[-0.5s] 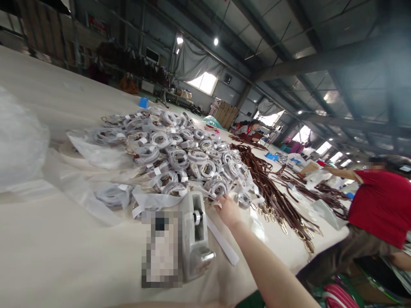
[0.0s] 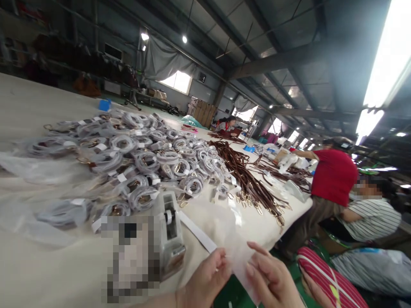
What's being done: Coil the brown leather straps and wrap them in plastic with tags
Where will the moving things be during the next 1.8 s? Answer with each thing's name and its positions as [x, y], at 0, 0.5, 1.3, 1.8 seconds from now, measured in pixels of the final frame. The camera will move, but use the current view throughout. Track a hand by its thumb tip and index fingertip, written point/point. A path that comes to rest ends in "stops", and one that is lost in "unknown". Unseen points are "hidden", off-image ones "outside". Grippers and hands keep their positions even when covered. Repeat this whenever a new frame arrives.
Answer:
translucent plastic sleeve: [236, 252] [227, 280] outside outside
left hand: [234, 268]/[235, 261] [233, 262]/[225, 263] [241, 285]/[238, 290] [227, 263]/[234, 276]
right hand: [244, 267]/[253, 289] outside outside outside

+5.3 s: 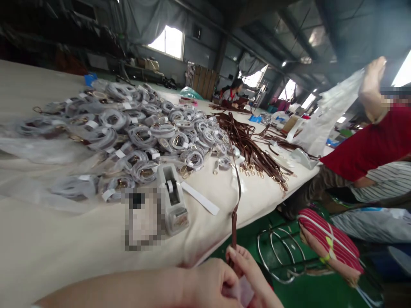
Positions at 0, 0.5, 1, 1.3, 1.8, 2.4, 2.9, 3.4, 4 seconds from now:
translucent plastic sleeve: [241, 292] [233, 271] [226, 254] [232, 262] [230, 266] [232, 266] [228, 270] [234, 256] [220, 269]
brown leather strap with gold clasps: [234, 224] [251, 213] [295, 224] [347, 232] [346, 230] [315, 227] [288, 227] [269, 228] [283, 238]
right hand: [228, 249]/[227, 258] [245, 216]/[238, 224] [283, 240]/[275, 243] [336, 246]/[320, 242] [334, 249]/[319, 245] [299, 240]/[288, 239] [265, 243]/[259, 240] unknown

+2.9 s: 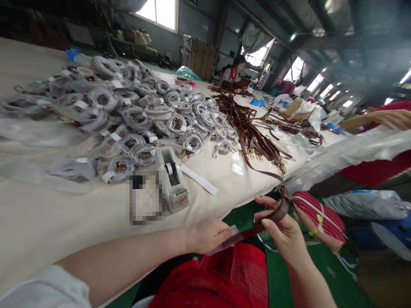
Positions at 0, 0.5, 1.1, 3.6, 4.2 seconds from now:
translucent plastic sleeve: [225, 242] [231, 231] [218, 241] [226, 224] [232, 239]
brown leather strap with gold clasps: [283, 205] [265, 206] [277, 215] [253, 204] [250, 229]
left hand: [239, 233]/[230, 251] [235, 226]/[228, 243] [238, 249]/[230, 250] [236, 219]/[232, 237] [238, 231]/[232, 252]

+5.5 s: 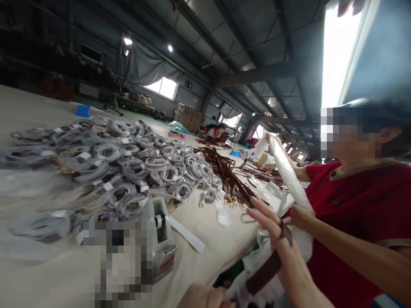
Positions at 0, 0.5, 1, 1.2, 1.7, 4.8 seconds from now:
translucent plastic sleeve: hidden hidden [215, 246] [215, 249] [205, 302] [223, 281]
brown leather strap with gold clasps: [262, 275] [233, 243] [216, 240] [216, 244] [209, 299] [223, 281]
right hand: [275, 239]/[250, 215] [238, 222]/[217, 214] [223, 205]/[209, 218] [221, 213]/[209, 224] [228, 262]/[216, 252] outside

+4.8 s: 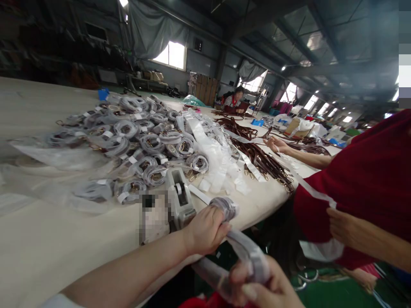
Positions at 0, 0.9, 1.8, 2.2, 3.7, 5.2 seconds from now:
translucent plastic sleeve: [241, 244] [223, 228] [240, 253] [230, 238] [231, 264] hidden
brown leather strap with gold clasps: [241, 244] [223, 232] [240, 253] [230, 238] [231, 264] hidden
left hand: [231, 226]/[226, 223] [225, 205]/[231, 211] [241, 230]/[238, 271] [225, 206]/[237, 244] [243, 248]/[246, 230] [231, 296]/[217, 302]
right hand: [244, 285]/[233, 272] [213, 285]/[208, 267] [260, 252]/[251, 235] [239, 239]/[223, 239] [233, 259]/[228, 252] [207, 208]/[205, 203]

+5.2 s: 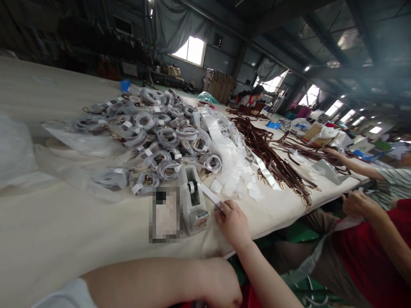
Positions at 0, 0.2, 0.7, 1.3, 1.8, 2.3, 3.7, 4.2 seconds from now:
translucent plastic sleeve: hidden hidden hidden [241, 283] [256, 237] [266, 235] [266, 258] [255, 276]
brown leather strap with gold clasps: hidden hidden hidden [241, 283] [256, 237] [267, 235] [268, 256] [255, 274]
white paper tag strip: [213, 198] [212, 195] [210, 194] [273, 187] [303, 278] [327, 290] outside outside
left hand: outside [242, 307]/[227, 307] [239, 293]/[235, 296] [255, 260]/[250, 271] [255, 216]/[254, 216] [264, 230]/[263, 223] [256, 250]/[253, 242] [249, 263]/[250, 258]
right hand: [219, 210]/[217, 204] [219, 207]/[216, 204] [220, 206]/[217, 206] [273, 210]/[267, 210] [283, 282]/[280, 306] [292, 279]/[270, 271] [269, 273]/[258, 256] [266, 307]/[257, 295]

